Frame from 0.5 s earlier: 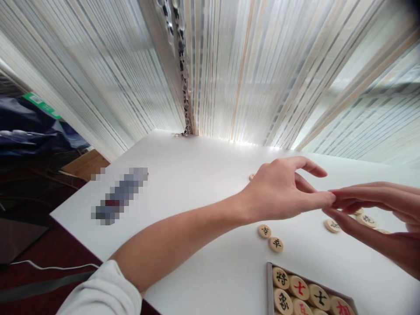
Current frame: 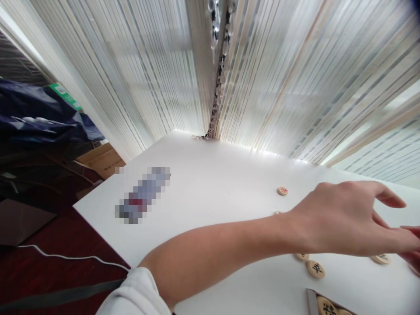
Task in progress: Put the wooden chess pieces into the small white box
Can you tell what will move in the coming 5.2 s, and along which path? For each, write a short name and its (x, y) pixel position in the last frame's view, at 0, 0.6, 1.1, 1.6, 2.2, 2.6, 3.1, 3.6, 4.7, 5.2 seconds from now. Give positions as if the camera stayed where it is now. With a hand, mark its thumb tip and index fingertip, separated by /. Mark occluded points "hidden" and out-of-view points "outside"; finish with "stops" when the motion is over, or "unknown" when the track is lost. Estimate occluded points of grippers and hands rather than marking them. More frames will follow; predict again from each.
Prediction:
wooden chess piece with red 炮: outside outside outside outside outside outside outside outside (374, 237) (374, 237)
left hand: (407, 243)/(413, 216) outside (340, 268)/(344, 280) (335, 273)/(343, 290) (339, 277)/(342, 290) (330, 262)/(330, 273) (347, 231)/(340, 238) (385, 231)/(377, 240) (369, 240)/(374, 247) (372, 241)/(373, 243)

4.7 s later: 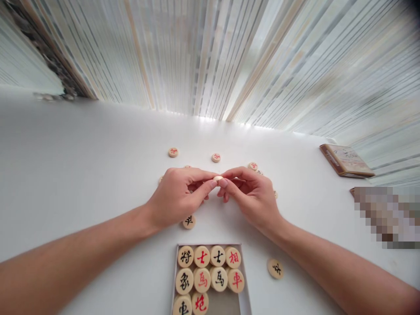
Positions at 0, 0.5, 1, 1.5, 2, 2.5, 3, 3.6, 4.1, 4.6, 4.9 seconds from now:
left hand: (218, 184)/(224, 188) (220, 183)/(225, 184) (223, 183)/(225, 175) (224, 194)/(225, 186) (223, 195)/(226, 186) (221, 186)/(223, 180) (222, 185)/(222, 171) (223, 185)/(224, 180) (222, 191)/(225, 175) (222, 193)/(231, 187) (224, 195)/(230, 186)
right hand: (216, 184)/(221, 182) (218, 182)/(221, 185) (219, 183)/(221, 176) (212, 197)/(224, 183) (214, 193)/(226, 186) (216, 193)/(223, 179) (217, 190)/(221, 174) (221, 179)/(219, 182) (218, 181)/(218, 185) (213, 192)/(220, 193) (214, 192)/(219, 193)

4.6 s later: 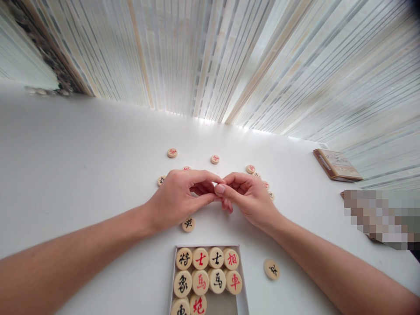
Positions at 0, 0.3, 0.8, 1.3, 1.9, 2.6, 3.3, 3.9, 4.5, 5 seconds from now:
wooden chess piece with red 炮: (219, 188) (219, 189) (219, 188) (218, 184) (249, 241) outside (198, 314) stops
left hand: (221, 195)/(231, 189) (223, 197)/(229, 188) (222, 197)/(226, 187) (223, 188)/(222, 181) (233, 253)/(243, 231) (225, 293)/(213, 260) (205, 270)/(202, 268) (168, 132)/(173, 143) (188, 173)/(186, 185) (189, 175)/(186, 191)
right hand: (213, 194)/(219, 194) (214, 193)/(218, 194) (216, 191)/(218, 194) (216, 194)/(213, 185) (253, 267)/(247, 229) outside outside (279, 235)/(266, 223) (240, 169)/(236, 173) (252, 160)/(250, 165)

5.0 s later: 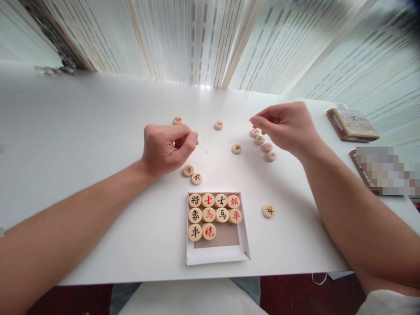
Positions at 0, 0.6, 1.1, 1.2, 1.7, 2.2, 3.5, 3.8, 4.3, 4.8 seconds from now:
wooden chess piece with black 炮: (259, 140) (259, 140) (260, 137) (259, 136) (225, 135) (219, 138) (217, 138) (220, 142) (219, 143) (218, 140)
left hand: (192, 133)/(191, 151) (163, 107)/(178, 127) (160, 103)/(177, 122) (160, 102)/(178, 122) (214, 139)/(214, 141) (219, 144)/(221, 146) (222, 151)/(225, 136) (221, 153)/(230, 140) (224, 156)/(231, 144) (221, 151)/(226, 139)
right hand: (254, 120)/(252, 126) (257, 117)/(255, 125) (256, 143)/(259, 137) (255, 144)/(260, 140) (225, 148)/(234, 139) (219, 145)/(224, 142) (218, 146)/(218, 139) (214, 157)/(221, 148) (214, 145)/(219, 154) (217, 153)/(211, 141)

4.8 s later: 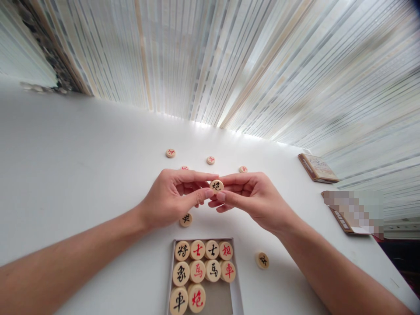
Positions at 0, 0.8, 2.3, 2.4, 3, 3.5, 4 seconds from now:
left hand: (216, 194)/(222, 181) (216, 196)/(215, 185) (212, 191)/(222, 177) (212, 190)/(222, 178) (220, 197)/(233, 187) (216, 185)/(226, 183) (219, 188)/(231, 186)
right hand: (214, 200)/(207, 183) (216, 193)/(210, 184) (215, 198)/(215, 179) (215, 198)/(215, 179) (213, 200)/(219, 186) (216, 187)/(221, 186) (208, 197)/(217, 194)

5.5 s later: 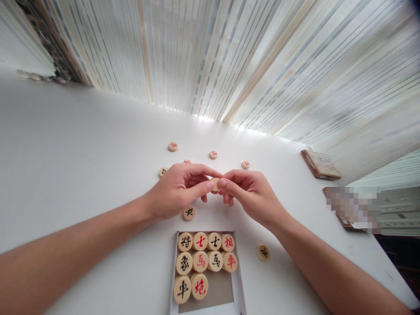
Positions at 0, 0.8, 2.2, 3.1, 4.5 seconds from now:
left hand: (221, 185)/(231, 183) (221, 190)/(220, 192) (219, 191)/(219, 192) (221, 190)/(220, 191) (222, 186)/(218, 178)
right hand: (213, 186)/(216, 191) (208, 191)/(216, 200) (207, 194)/(216, 204) (209, 191)/(215, 204) (212, 194)/(214, 181)

